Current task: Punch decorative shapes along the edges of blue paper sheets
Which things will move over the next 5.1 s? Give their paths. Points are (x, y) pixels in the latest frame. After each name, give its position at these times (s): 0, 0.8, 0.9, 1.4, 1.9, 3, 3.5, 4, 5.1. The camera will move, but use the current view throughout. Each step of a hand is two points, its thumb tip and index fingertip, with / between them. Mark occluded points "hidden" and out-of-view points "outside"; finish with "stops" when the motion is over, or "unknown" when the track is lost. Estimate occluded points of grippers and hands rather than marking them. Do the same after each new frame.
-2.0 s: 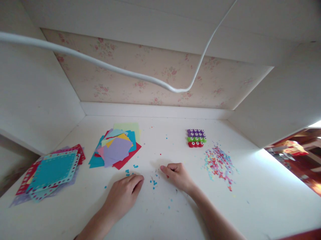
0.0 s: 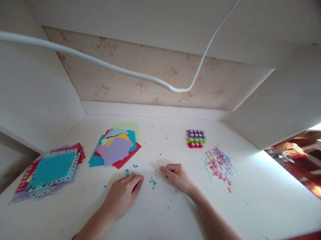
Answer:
cluster of purple, green and red craft punches: (196, 139) (196, 139) (196, 139) (196, 138) (185, 134) (164, 124) stops
small red craft punch: (202, 145) (202, 145) (202, 145) (201, 145) (191, 141) (169, 130) stops
lavender paper sheet: (117, 151) (117, 151) (117, 151) (117, 151) (117, 151) (117, 151) (119, 148) (108, 147) (162, 175)
left hand: (140, 180)/(144, 181) (175, 165)/(176, 161) (182, 157)/(182, 152) (199, 148)/(188, 135) (188, 141)/(180, 130) (153, 131)/(150, 127) (122, 156)/(122, 149) (117, 144)/(120, 138) (161, 187)/(164, 182)
right hand: (161, 166)/(168, 179) (205, 145)/(203, 140) (212, 139)/(210, 135) (204, 127)/(202, 128) (193, 125)/(189, 126) (176, 121)/(173, 122) (167, 165)/(162, 167) (167, 166)/(162, 168) (176, 158)/(172, 154)

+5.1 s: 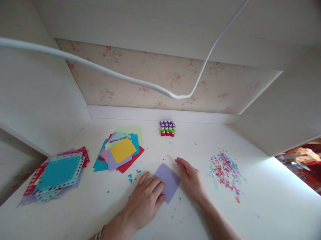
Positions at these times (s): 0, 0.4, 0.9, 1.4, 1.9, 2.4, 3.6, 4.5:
small red craft punch: (172, 134) (172, 134) (172, 134) (173, 139) (177, 166) (176, 166) (172, 166) (172, 166)
lavender paper sheet: (166, 183) (163, 171) (159, 175) (155, 181) (155, 181) (159, 179) (162, 182) (163, 184)
left hand: (165, 195)/(168, 189) (164, 194)/(167, 182) (162, 193)/(165, 184) (152, 181)/(159, 168) (149, 184)/(158, 169) (152, 181)/(159, 176) (158, 185)/(162, 174) (160, 191)/(163, 175)
right hand: (180, 164)/(176, 159) (178, 160)/(175, 158) (175, 136)/(171, 131) (173, 141)/(170, 137) (176, 165)/(175, 163) (179, 164)/(175, 162) (176, 165)/(172, 162) (175, 166)/(171, 164)

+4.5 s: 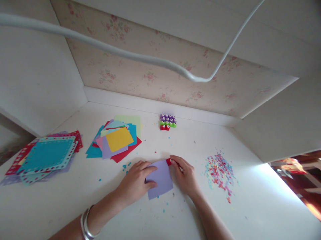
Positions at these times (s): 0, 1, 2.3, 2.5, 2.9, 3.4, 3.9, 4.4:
left hand: (154, 184)/(158, 169) (156, 179)/(159, 172) (154, 178)/(158, 173) (154, 174)/(157, 174) (152, 172)/(154, 175) (154, 173)/(155, 176) (156, 179)/(157, 173) (159, 189)/(158, 172)
right hand: (173, 162)/(168, 159) (173, 161)/(169, 161) (176, 158)/(178, 170) (177, 158)/(180, 172) (176, 159)/(179, 172) (176, 160)/(179, 173) (173, 161)/(179, 174) (168, 161)/(183, 168)

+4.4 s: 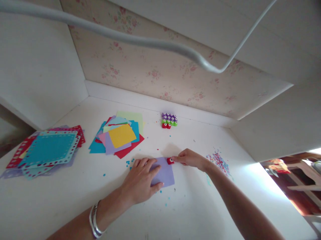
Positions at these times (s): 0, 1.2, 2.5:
right hand: (172, 158)/(185, 165) (169, 159)/(182, 157) (167, 161)/(180, 159)

